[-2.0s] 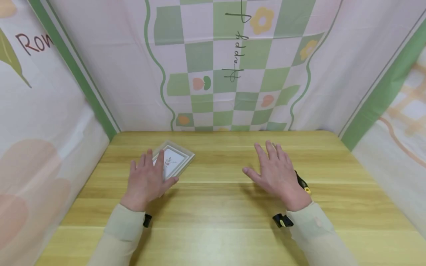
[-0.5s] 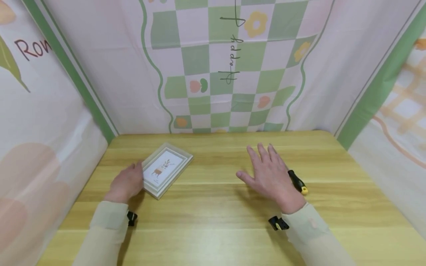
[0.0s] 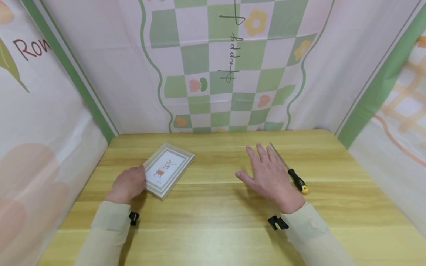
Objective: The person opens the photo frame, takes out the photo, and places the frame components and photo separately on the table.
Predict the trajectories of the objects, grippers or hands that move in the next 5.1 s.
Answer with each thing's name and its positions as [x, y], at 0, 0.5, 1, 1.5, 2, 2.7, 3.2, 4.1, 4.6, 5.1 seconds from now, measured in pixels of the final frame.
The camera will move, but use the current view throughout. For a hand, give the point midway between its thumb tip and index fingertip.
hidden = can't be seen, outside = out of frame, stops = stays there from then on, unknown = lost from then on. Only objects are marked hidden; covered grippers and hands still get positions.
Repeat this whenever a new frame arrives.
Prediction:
white photo frame: [165, 169] [168, 170] [172, 172] [175, 175] [178, 176] [185, 176] [193, 177] [201, 179] [204, 181] [206, 181]
left hand: [150, 174] [152, 177] [156, 181] [161, 184] [164, 184] [173, 184] [180, 185] [189, 186] [192, 187] [194, 189]

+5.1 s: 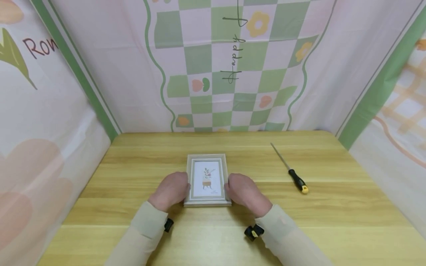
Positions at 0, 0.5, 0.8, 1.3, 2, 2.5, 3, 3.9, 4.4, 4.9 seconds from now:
white photo frame: [207, 180] [208, 180] [208, 180] [208, 178] [208, 178] [207, 176] [207, 175] [206, 173] [206, 170] [204, 167]
left hand: [195, 187] [196, 188] [195, 189] [196, 189] [202, 181] [229, 191] [233, 199] [229, 189] [224, 184] [218, 181]
right hand: [238, 188] [238, 188] [239, 187] [237, 180] [234, 177] [233, 176] [232, 175] [233, 169] [235, 168] [231, 173]

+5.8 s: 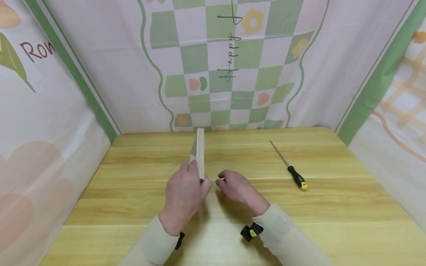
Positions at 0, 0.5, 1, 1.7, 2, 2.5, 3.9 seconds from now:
white photo frame: [198, 162] [197, 162] [198, 163] [200, 165] [200, 165] [203, 167] [215, 172]
left hand: [208, 173] [204, 174] [202, 172] [197, 167] [195, 167] [194, 168] [205, 175]
right hand: [227, 178] [224, 180] [223, 180] [221, 182] [222, 181] [227, 181] [243, 181]

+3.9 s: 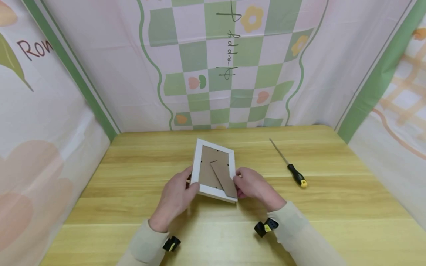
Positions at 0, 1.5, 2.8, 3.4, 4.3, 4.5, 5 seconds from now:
white photo frame: [215, 170] [219, 177] [220, 179] [219, 180] stops
left hand: [205, 173] [210, 196] [216, 195] [216, 199] [214, 192] [215, 189] [217, 189]
right hand: [242, 180] [248, 183] [248, 181] [248, 182] [268, 164] [288, 162] [299, 168]

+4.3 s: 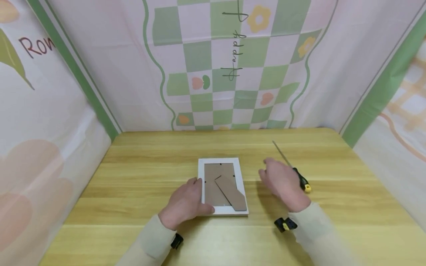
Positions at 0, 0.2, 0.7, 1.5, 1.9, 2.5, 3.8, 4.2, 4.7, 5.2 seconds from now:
black and yellow screwdriver: [293, 168] [293, 168] [292, 167] [287, 166] [271, 161] [257, 170] [255, 177] stops
right hand: [271, 167] [291, 166] [303, 172] [298, 171] [279, 161] [263, 170] [261, 178] stops

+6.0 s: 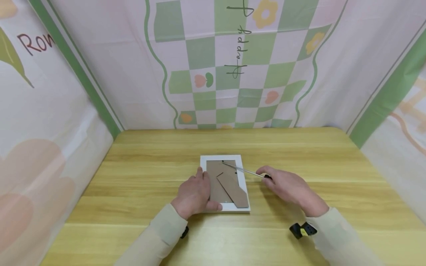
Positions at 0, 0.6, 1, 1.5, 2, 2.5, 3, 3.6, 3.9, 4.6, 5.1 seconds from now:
black and yellow screwdriver: [261, 176] [261, 175] [262, 175] [261, 175] [261, 176] [261, 171] [262, 169] [264, 171] [264, 169] [265, 165] [266, 167]
right hand: [268, 176] [268, 176] [270, 176] [269, 177] [268, 179] [268, 172] [268, 171] [270, 172] [271, 170] stops

